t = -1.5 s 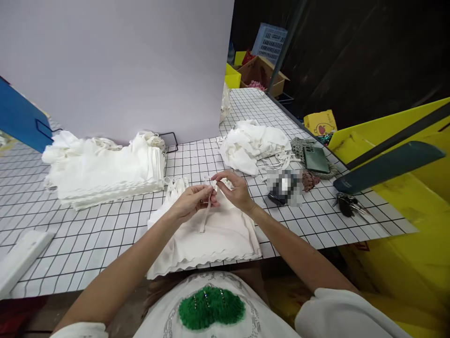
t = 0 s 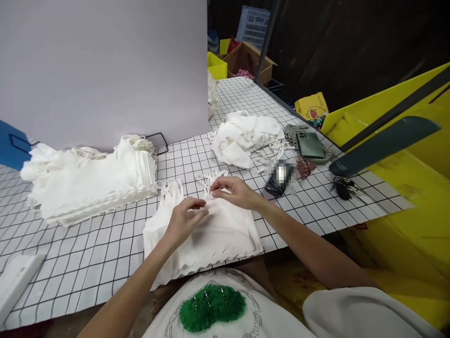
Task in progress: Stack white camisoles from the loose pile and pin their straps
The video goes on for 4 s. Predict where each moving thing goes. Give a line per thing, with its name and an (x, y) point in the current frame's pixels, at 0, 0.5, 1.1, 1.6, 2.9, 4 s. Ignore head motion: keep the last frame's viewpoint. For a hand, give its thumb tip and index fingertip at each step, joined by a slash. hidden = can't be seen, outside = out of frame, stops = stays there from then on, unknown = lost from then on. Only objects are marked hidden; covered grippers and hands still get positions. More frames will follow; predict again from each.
left hand: (209, 208)/(206, 204) (216, 212)/(214, 214) (219, 214)/(215, 216) (217, 214)/(215, 217) (216, 214)/(214, 217) (217, 214)/(205, 217)
right hand: (212, 191)/(212, 192) (221, 202)/(228, 210) (219, 207)/(222, 214) (219, 206)/(223, 213) (219, 207)/(222, 215) (202, 165)/(217, 170)

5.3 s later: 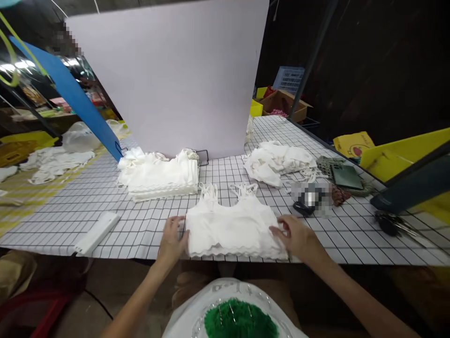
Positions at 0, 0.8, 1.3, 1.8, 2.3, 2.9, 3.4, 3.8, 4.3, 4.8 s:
stack of white camisoles: (233, 230) (229, 230) (226, 206) (151, 123) (157, 165) (162, 168) stops
left hand: (189, 227)/(187, 220) (202, 222)/(196, 222) (194, 197)/(190, 197) unknown
right hand: (270, 224)/(275, 225) (256, 228)/(266, 224) (255, 191)/(257, 190) (189, 115)/(189, 115) (184, 160)/(185, 159) (176, 179)/(176, 165) (260, 168)/(263, 167) (265, 160)/(266, 162) (217, 190)/(213, 195) (239, 179)/(237, 185)

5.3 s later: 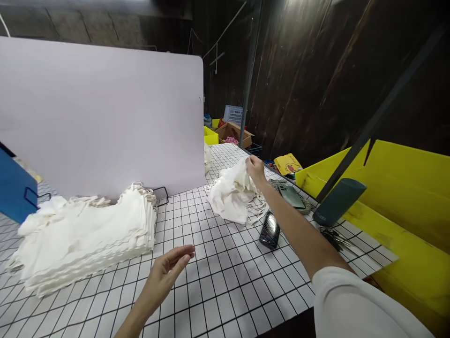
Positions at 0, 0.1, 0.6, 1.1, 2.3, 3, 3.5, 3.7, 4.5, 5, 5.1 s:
white camisole: (239, 178) (243, 169) (199, 248) (186, 265) (185, 256) (197, 271) (195, 268) (190, 262) (186, 243) (196, 243) (193, 240)
left hand: (190, 256)/(195, 247) (191, 248)/(195, 242) (199, 219)/(199, 225) (152, 255)/(154, 254) (141, 269)/(145, 259) (169, 271)/(168, 265) (173, 256)/(172, 263) (171, 244)/(175, 242) (149, 219)/(150, 222) (181, 211)/(177, 214) (170, 204)/(164, 213)
right hand: (246, 160)/(244, 166) (247, 146)/(246, 153) (203, 201)/(207, 201) (214, 236)/(215, 238) (222, 238)/(216, 233) (216, 236)/(216, 236) (213, 245)/(216, 241) (205, 244)/(210, 242) (216, 217)/(218, 216) (199, 221)/(204, 212) (213, 218)/(212, 208)

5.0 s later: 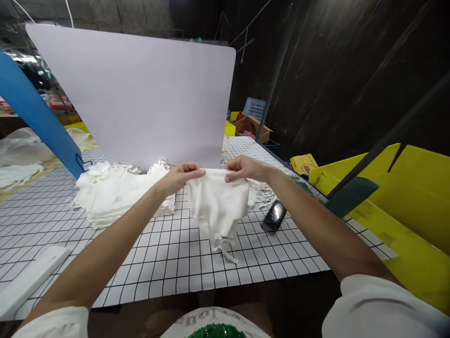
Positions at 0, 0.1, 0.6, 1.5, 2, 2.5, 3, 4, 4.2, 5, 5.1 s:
white camisole: (218, 199) (217, 195) (217, 175) (208, 175) (207, 165) (212, 236) (215, 249) (212, 253) (212, 252) (211, 259) (211, 259)
left hand: (209, 174)/(204, 178) (204, 165)/(197, 174) (178, 166)/(172, 169) (172, 161)/(166, 160) (170, 161)/(166, 162) (171, 253)/(182, 254) (168, 249)/(176, 243) (184, 211)/(194, 200) (179, 212)/(182, 214) (180, 225)/(182, 231) (184, 223)/(183, 232)
right hand: (222, 183)/(224, 181) (233, 182)/(231, 179) (264, 137)/(262, 144) (246, 157)/(253, 157) (240, 160)/(242, 159) (252, 242)/(250, 248) (245, 243)/(242, 244) (188, 209)/(187, 210) (187, 215)/(183, 210) (178, 222)/(175, 228) (180, 220)/(176, 224)

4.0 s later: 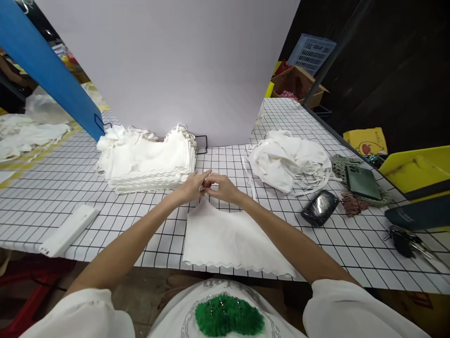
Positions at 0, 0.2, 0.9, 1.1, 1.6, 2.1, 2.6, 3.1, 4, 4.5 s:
white camisole: (232, 239) (233, 240) (231, 247) (231, 249) (229, 242) (230, 245) (233, 241) stops
left hand: (203, 189)/(215, 178) (197, 191)/(201, 193) (198, 209)/(200, 213) (202, 206)/(201, 215) (181, 235)/(184, 239) (197, 219)/(196, 224) (209, 206)/(208, 210) (217, 222)/(213, 219) (220, 221)/(219, 223) (221, 222)/(218, 224)
right hand: (207, 188)/(206, 189) (206, 195)/(201, 189) (196, 202)/(192, 207) (198, 200)/(193, 203) (213, 187)/(204, 189) (192, 219)/(193, 221) (208, 205)/(209, 206) (223, 204)/(224, 207) (223, 214)/(226, 220) (222, 214)/(226, 221)

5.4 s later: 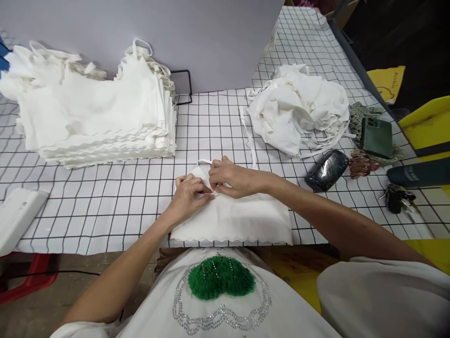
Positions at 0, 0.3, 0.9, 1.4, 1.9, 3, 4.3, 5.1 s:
white camisole: (231, 217) (231, 217) (230, 217) (230, 217) (230, 213) (228, 210) (233, 216) (242, 223)
left hand: (213, 196)/(211, 199) (213, 196)/(210, 199) (213, 196)/(210, 198) (210, 195)/(202, 199) (198, 199)/(197, 195) (223, 151)/(222, 151) (238, 186)/(232, 187) (245, 187)/(238, 184)
right hand: (215, 186)/(222, 194) (216, 186)/(222, 194) (214, 187)/(218, 195) (209, 187)/(210, 194) (189, 141)/(192, 147) (253, 150)/(256, 152) (275, 153)/(270, 157) (245, 180)/(245, 187)

